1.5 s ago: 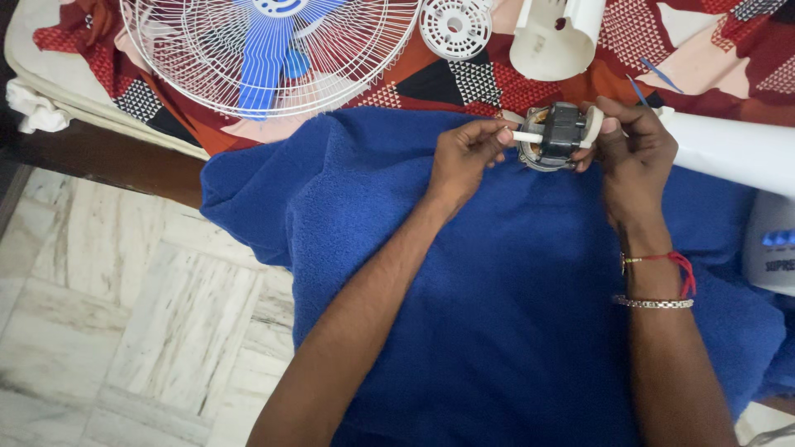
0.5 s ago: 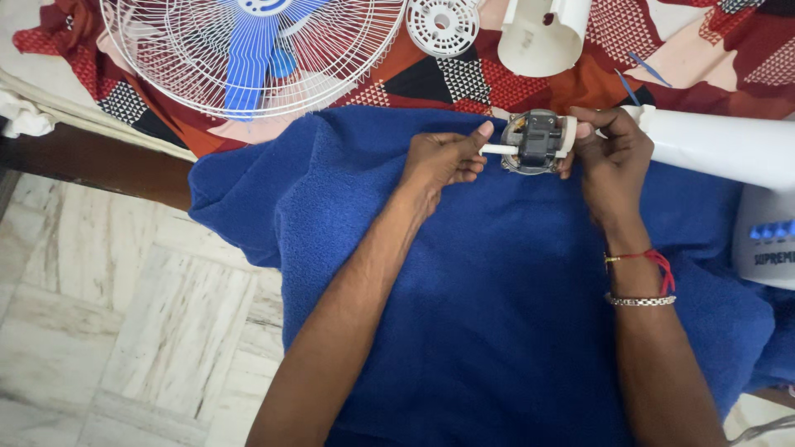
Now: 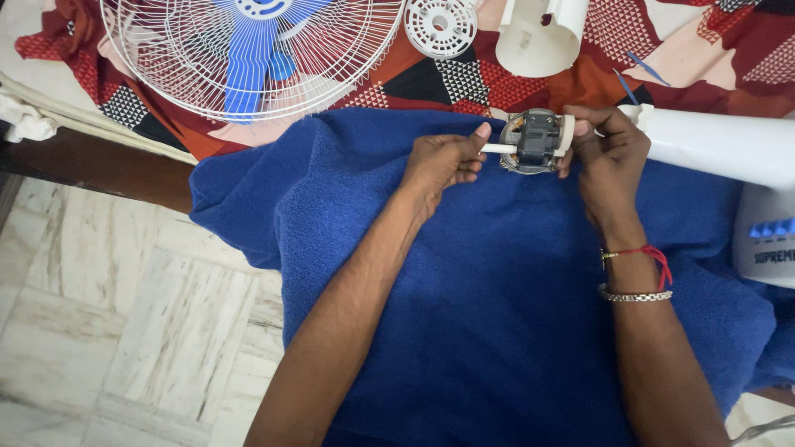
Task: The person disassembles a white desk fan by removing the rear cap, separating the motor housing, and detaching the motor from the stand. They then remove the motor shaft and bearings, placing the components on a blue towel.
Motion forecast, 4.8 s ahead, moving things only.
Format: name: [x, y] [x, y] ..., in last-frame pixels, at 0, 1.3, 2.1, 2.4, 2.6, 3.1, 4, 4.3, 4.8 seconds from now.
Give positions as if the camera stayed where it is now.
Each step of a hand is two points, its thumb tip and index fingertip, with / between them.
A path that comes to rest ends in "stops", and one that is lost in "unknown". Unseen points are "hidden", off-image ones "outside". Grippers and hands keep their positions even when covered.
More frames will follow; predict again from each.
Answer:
left hand: [488, 129]/[483, 154] [493, 128]/[486, 153] [491, 126]/[486, 155] [493, 143]/[491, 146] [493, 137]/[492, 138] [492, 137]/[494, 134] [497, 139]/[494, 146] stops
right hand: [574, 117]/[567, 114] [579, 115]/[577, 121] [558, 137]/[581, 128] [557, 135]/[586, 146] [556, 131]/[587, 145] [560, 127]/[569, 120] [555, 138]/[564, 117] [551, 139]/[561, 116] [552, 143]/[563, 138]

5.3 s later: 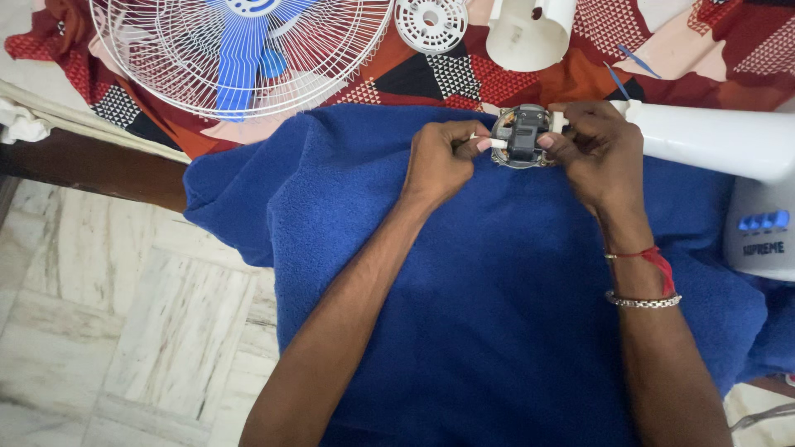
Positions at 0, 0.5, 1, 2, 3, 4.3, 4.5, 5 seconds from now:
round off-white plastic gear: [556, 123] [563, 122] [561, 125] [545, 132] stops
left hand: [489, 141]/[492, 140] [478, 149]/[497, 131] [480, 147]/[488, 134] [464, 171]/[488, 150] [467, 154]/[485, 137] [464, 165]/[484, 146] [472, 152]/[485, 134] [475, 140]/[489, 130]
right hand: [542, 138]/[554, 132] [546, 137]/[560, 120] [545, 139]/[554, 129] [525, 147]/[538, 113] [531, 143]/[536, 120] [528, 146]/[532, 115] [529, 145]/[535, 117] [523, 149]/[535, 116]

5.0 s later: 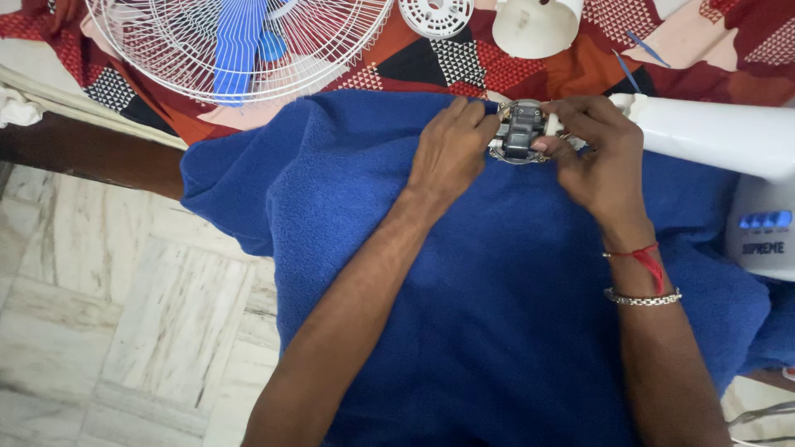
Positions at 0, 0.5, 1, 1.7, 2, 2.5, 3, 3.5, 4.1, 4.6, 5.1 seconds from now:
metal fan motor with black gearbox: [522, 132] [524, 132] [529, 123] [530, 124] [530, 122] [532, 123] [531, 122] [531, 123] [536, 123] stops
white plastic pin: [493, 143] [485, 141] [497, 130] [497, 127] [496, 124] [499, 126] [495, 103] [478, 122] [480, 56] [441, 55] [443, 52]
round off-white plastic gear: [551, 125] [555, 123] [564, 110] [564, 107] [566, 104] [568, 106] [568, 106] [568, 107] [574, 105] [576, 104] [574, 98]
left hand: [480, 133]/[495, 122] [464, 157]/[490, 140] [483, 142]/[506, 99] [486, 141]/[508, 93] [472, 140]/[499, 79] [479, 150]/[508, 99] [477, 105]/[497, 89] [462, 91]/[449, 97] [485, 68]/[478, 41] [428, 56]/[435, 32] [517, 155]/[540, 68]
right hand: [531, 142]/[544, 108] [535, 139]/[544, 105] [545, 125]/[554, 91] [543, 124]/[554, 89] [546, 121]/[557, 86] [547, 122]/[558, 90] [546, 124]/[557, 87] [547, 124]/[557, 91] [550, 128]/[596, 47] [550, 132]/[597, 50] [550, 125]/[595, 52]

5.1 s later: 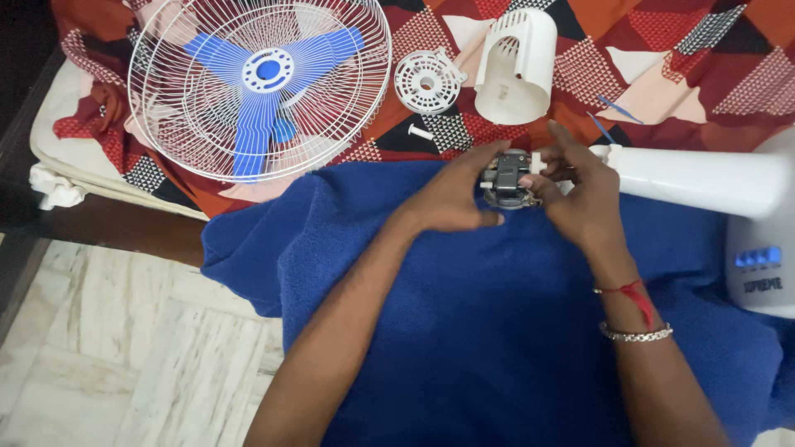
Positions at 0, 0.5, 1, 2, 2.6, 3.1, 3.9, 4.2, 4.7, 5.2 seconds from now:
metal fan motor with black gearbox: [509, 179] [514, 176] [511, 173] [515, 152] [529, 163] [510, 207] [516, 171] [516, 166] [514, 174] [513, 182]
round off-white plastic gear: [535, 163] [541, 161] [727, 135] [528, 170] [519, 161] [411, 169] [388, 146] stops
left hand: [497, 210]/[507, 138] [515, 206]/[517, 150] [509, 201]/[509, 143] [527, 173]/[501, 127] [530, 179]/[520, 139] [420, 192]/[407, 162] [517, 226]/[505, 130] [522, 201]/[507, 118] [527, 209]/[493, 122] [513, 219]/[518, 144]
right hand: [524, 183]/[552, 123] [535, 176]/[539, 150] [742, 137]/[726, 125] [517, 190]/[571, 126] [523, 186]/[585, 121] [529, 233]/[564, 143] [532, 193]/[609, 124] [599, 164]/[694, 111] [612, 190]/[634, 151] [622, 190]/[637, 157]

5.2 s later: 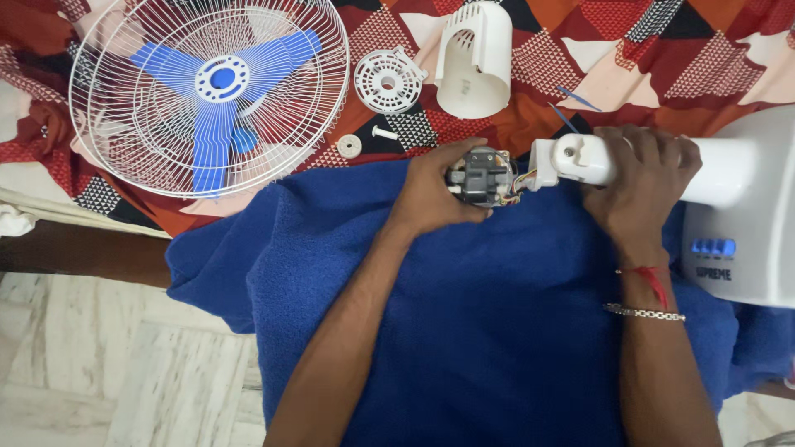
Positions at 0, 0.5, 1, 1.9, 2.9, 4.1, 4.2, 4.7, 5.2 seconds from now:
metal fan motor with black gearbox: [482, 176] [465, 164] [449, 176] [443, 190] [432, 184] stops
white fan stand with blue buttons: [711, 171] [728, 163] [729, 159] [655, 170] [662, 171] [670, 162] [665, 160] [656, 165] [653, 163]
left hand: [485, 214]/[484, 137] [480, 204]/[460, 124] [451, 158]/[441, 159] [451, 170]/[413, 165] [499, 216]/[491, 164] [507, 209]/[499, 160] [512, 207]/[501, 168] [508, 209]/[501, 157] [511, 197]/[505, 157]
right hand: [590, 177]/[603, 143] [593, 172]/[615, 130] [585, 172]/[594, 129] [556, 200]/[535, 152] [605, 202]/[614, 137] [612, 185]/[601, 137] [591, 183]/[593, 143] [515, 184]/[533, 168] [518, 187]/[524, 165]

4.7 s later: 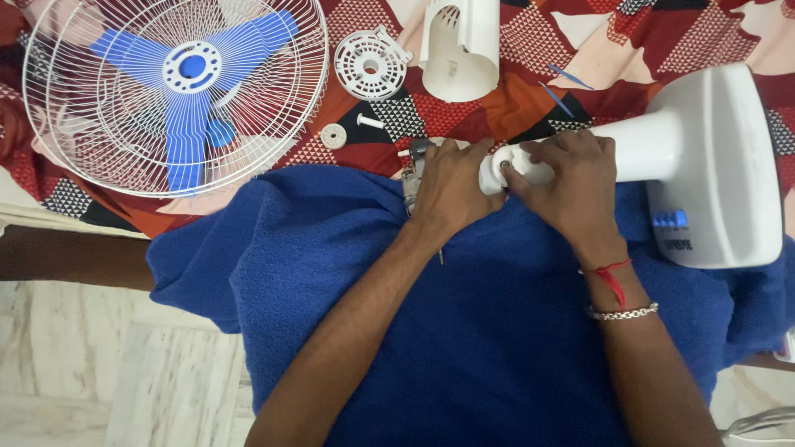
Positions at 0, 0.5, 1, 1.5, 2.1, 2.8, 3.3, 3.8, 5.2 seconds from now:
left hand: [499, 198]/[491, 143] [503, 185]/[495, 143] [505, 185]/[500, 132] [487, 181]/[501, 156] [486, 183]/[506, 152] [487, 184]/[506, 144] [487, 184]/[505, 129] [489, 185]/[501, 165] [489, 185]/[508, 119]
right hand: [506, 171]/[525, 154] [510, 174]/[515, 151] [527, 164]/[542, 134] [498, 166]/[526, 156] [537, 158]/[546, 138] [524, 165]/[522, 148] [511, 173]/[522, 157] [527, 160]/[522, 145] [523, 166]/[554, 107]

